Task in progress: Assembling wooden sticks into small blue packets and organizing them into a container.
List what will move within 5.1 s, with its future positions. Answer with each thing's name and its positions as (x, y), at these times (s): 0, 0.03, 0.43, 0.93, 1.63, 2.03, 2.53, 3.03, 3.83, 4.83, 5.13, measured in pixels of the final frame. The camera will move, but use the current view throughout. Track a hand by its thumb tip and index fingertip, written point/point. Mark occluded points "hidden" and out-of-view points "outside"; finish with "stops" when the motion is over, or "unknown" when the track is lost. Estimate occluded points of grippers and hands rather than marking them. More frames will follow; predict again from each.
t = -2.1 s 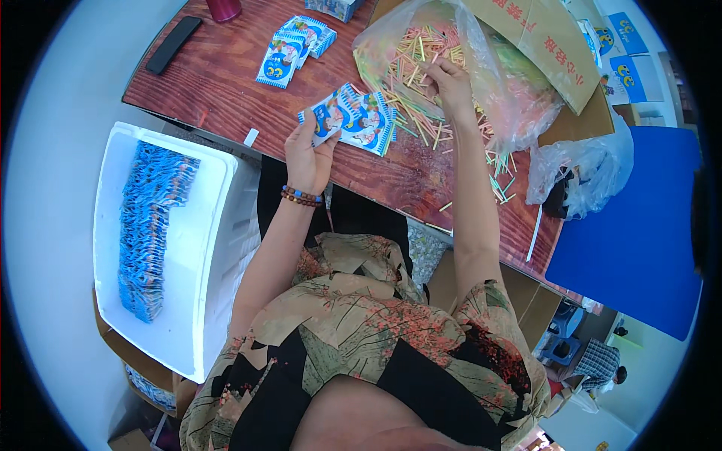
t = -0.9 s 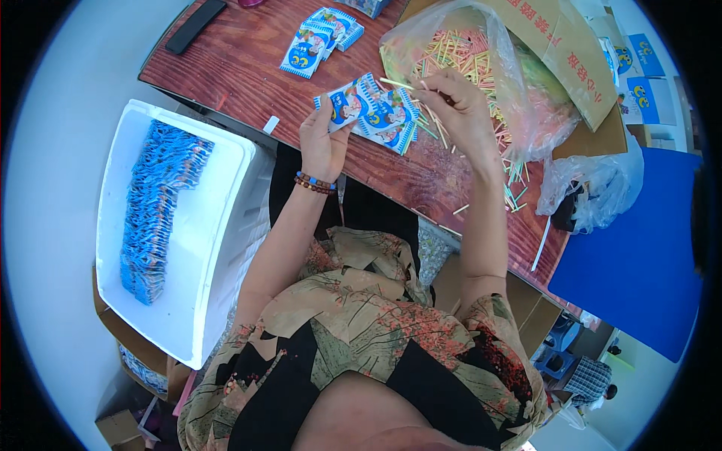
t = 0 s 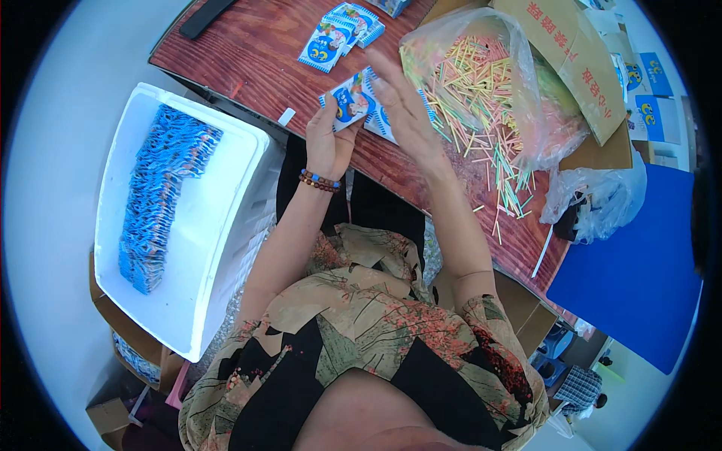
small blue packet: (351, 99) (349, 98) (341, 87) (325, 82) (321, 48) stops
small blue packet: hidden hidden hidden hidden (394, 111) (394, 111) (395, 116) (394, 113) (379, 119) (361, 124) (360, 124)
left hand: (328, 96)/(348, 92) (326, 95)/(347, 90) (319, 95)/(335, 82) (310, 90)/(305, 80) (333, 83)/(315, 62) (364, 113)/(357, 94) (379, 116)/(368, 99) (381, 108)/(379, 100) (348, 110)/(358, 113) (329, 113)/(342, 118) (327, 112)/(341, 116)
right hand: (379, 84)/(376, 64) (382, 81)/(378, 61) (369, 79)/(364, 77) (342, 72)/(343, 75) (391, 85)/(401, 80) (410, 64)/(412, 61) (434, 100)/(440, 90) (408, 112)/(408, 111) (410, 129)/(410, 124) (453, 77)/(450, 62) (449, 74)/(450, 64)

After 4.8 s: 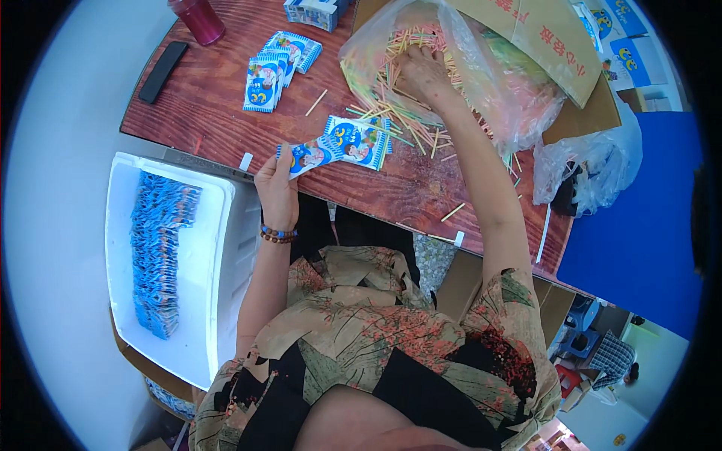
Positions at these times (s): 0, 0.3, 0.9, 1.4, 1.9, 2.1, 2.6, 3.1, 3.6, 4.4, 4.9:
small blue packet: (310, 154) (309, 154) (306, 156) (305, 156) (309, 156) (308, 154) (309, 145) (332, 133) (331, 131) (337, 133) (330, 135)
bunch of colored sticks: hidden hidden hidden (397, 44) (424, 44) (431, 51) (419, 69) (415, 76) (386, 102) (381, 112) (364, 108)
left hand: (281, 149)/(296, 150) (280, 148)/(294, 149) (278, 150)/(294, 149) (282, 149)/(294, 149) (284, 147)/(296, 146) (281, 147)/(295, 146) (286, 140)/(301, 144) (305, 128)/(320, 137) (303, 129)/(322, 134) (312, 132)/(329, 135) (306, 130)/(325, 128)
right hand: (405, 75)/(399, 60) (402, 72)/(401, 61) (380, 56)/(391, 55) (388, 53)/(395, 50) (409, 47)/(408, 50) (420, 52)/(415, 50) (409, 67)/(405, 69) (411, 67)/(388, 65) (387, 92)/(371, 85) (376, 106)/(363, 91) (352, 108)/(341, 93)

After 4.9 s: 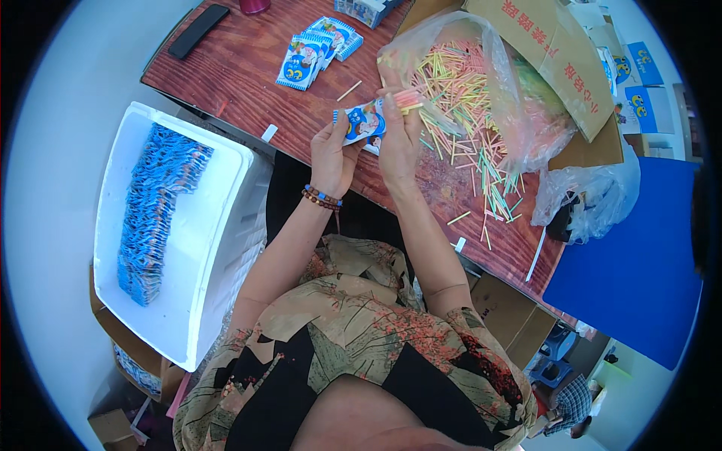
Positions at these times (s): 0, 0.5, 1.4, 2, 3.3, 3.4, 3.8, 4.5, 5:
small blue packet: (361, 122) (362, 105) (296, 81) (297, 72) stops
small blue packet: (378, 136) (378, 136) (378, 136) (378, 136) (370, 120) (368, 117) (359, 125) (364, 134) (370, 134)
left hand: (338, 113)/(357, 115) (337, 102)/(357, 97) (279, 94)/(278, 86) (343, 104)/(333, 94) (365, 111)/(354, 97) (371, 112)/(368, 106) (359, 116)/(362, 112) (353, 121)/(359, 121) (352, 121)/(361, 127)
right hand: (392, 99)/(383, 84) (392, 80)/(372, 66) (317, 67)/(318, 73) (440, 77)/(444, 74) (401, 116)/(404, 115) (401, 112)/(403, 109) (385, 127)/(382, 123) (397, 127)/(391, 135) (386, 152)/(384, 143)

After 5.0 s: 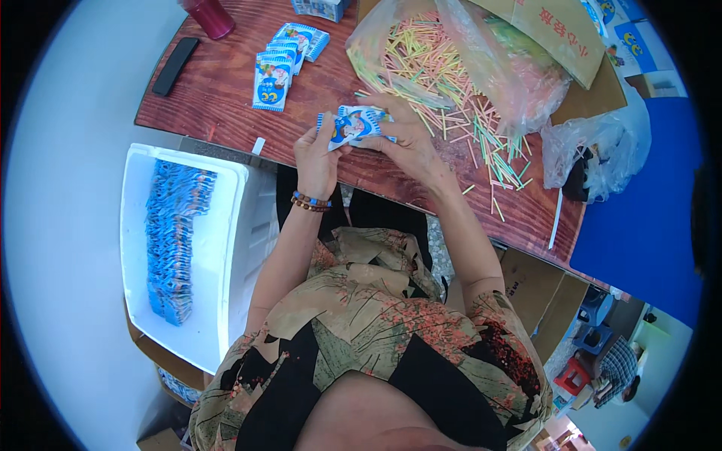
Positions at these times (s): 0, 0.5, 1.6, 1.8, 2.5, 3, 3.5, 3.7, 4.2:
small blue packet: (355, 126) (342, 135) (325, 129) (327, 128) (347, 110) (348, 107) (355, 97) (351, 96) (321, 89)
bunch of colored sticks: hidden hidden (444, 30) (437, 39) (415, 51) (402, 79) hidden hidden hidden
left hand: (328, 118)/(340, 122) (318, 126)/(331, 131) (306, 123)/(321, 129) (305, 123)/(320, 129) (318, 106)/(334, 110) (324, 102)/(341, 106) (328, 96)/(346, 94) (328, 97)/(345, 90) (305, 99)/(317, 84)
right hand: (367, 142)/(363, 133) (455, 59)/(444, 46) (434, 39)/(431, 36) (426, 38)/(424, 36) (415, 35)/(395, 31) (405, 66)/(386, 59) (391, 70)/(368, 60) (390, 65)/(369, 55) (329, 82)/(326, 80)

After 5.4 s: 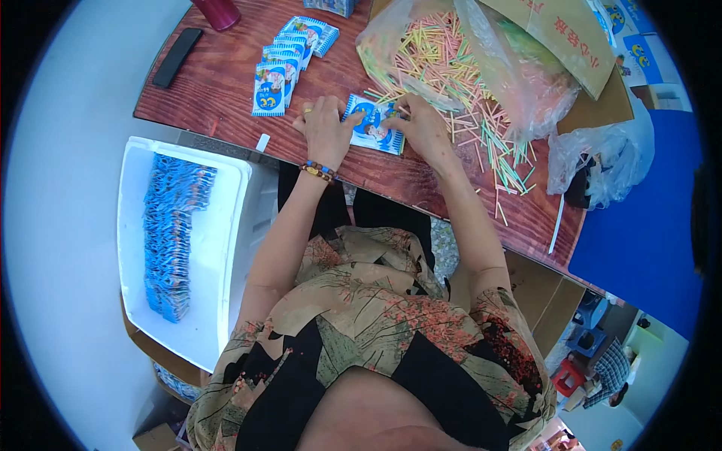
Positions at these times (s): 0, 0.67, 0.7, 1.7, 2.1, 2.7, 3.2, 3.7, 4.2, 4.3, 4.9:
small blue packet: (371, 121) (355, 117) (354, 117) (359, 122) (342, 120) (332, 123) (336, 121) (347, 109) (370, 97) stops
bunch of pink sticks: hidden hidden hidden hidden hidden hidden hidden (451, 25) (443, 45) (447, 42) (430, 75)
left hand: (361, 118)/(341, 110) (345, 108)/(348, 106) (342, 108)/(346, 105) (334, 111)/(342, 113) (323, 115)/(333, 121) (316, 118)/(328, 121) (317, 117)/(326, 121) (327, 106)/(338, 107) (348, 93)/(357, 98) stops
right hand: (387, 124)/(401, 110) (373, 112)/(372, 112) (372, 113)/(371, 112) (376, 137)/(378, 132) (435, 43)/(442, 44) (429, 31)/(437, 23) (430, 24)/(429, 8) (437, 28)/(442, 17) (433, 45)/(432, 37) (434, 47)/(433, 41) (443, 61)/(421, 55)

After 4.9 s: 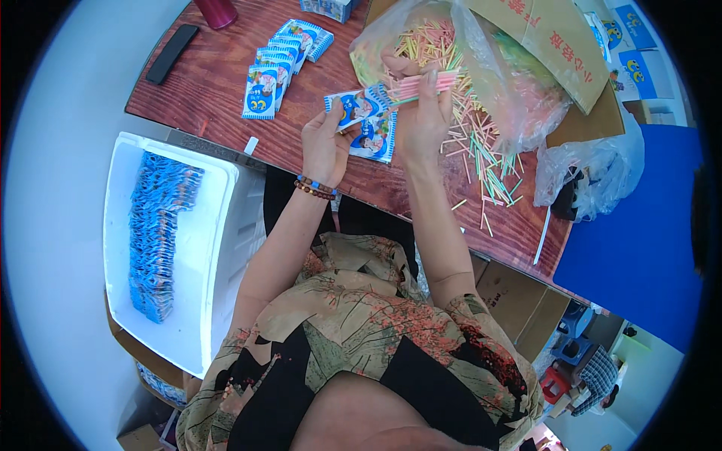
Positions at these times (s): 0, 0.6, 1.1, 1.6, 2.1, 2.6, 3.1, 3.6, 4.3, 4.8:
small blue packet: (358, 106) (360, 110) (359, 111) (356, 107) (343, 105) (335, 92) (323, 98) (307, 104) (352, 132) (366, 141)
bunch of pink sticks: (423, 86) (428, 99) (407, 107) (402, 101) hidden hidden hidden hidden hidden hidden
few pink sticks: hidden hidden hidden hidden hidden hidden (346, 69) (362, 79) (381, 92) (386, 101)
left hand: (336, 102)/(348, 106) (336, 107)/(348, 109) (337, 108)/(351, 106) (332, 105)/(348, 103) (323, 102)/(341, 96) (318, 97)/(334, 86) (309, 100)/(322, 91) (294, 105)/(302, 96) (338, 119)/(348, 114) (356, 132)/(363, 125)
right hand: (437, 73)/(416, 65) (428, 92)/(419, 83) (406, 96)/(393, 94) (397, 95)/(388, 78) (370, 83)/(357, 67) (354, 61)/(332, 54) (368, 43)/(342, 42) (367, 44)/(351, 56) (403, 51)/(386, 59) (419, 57)/(401, 63)

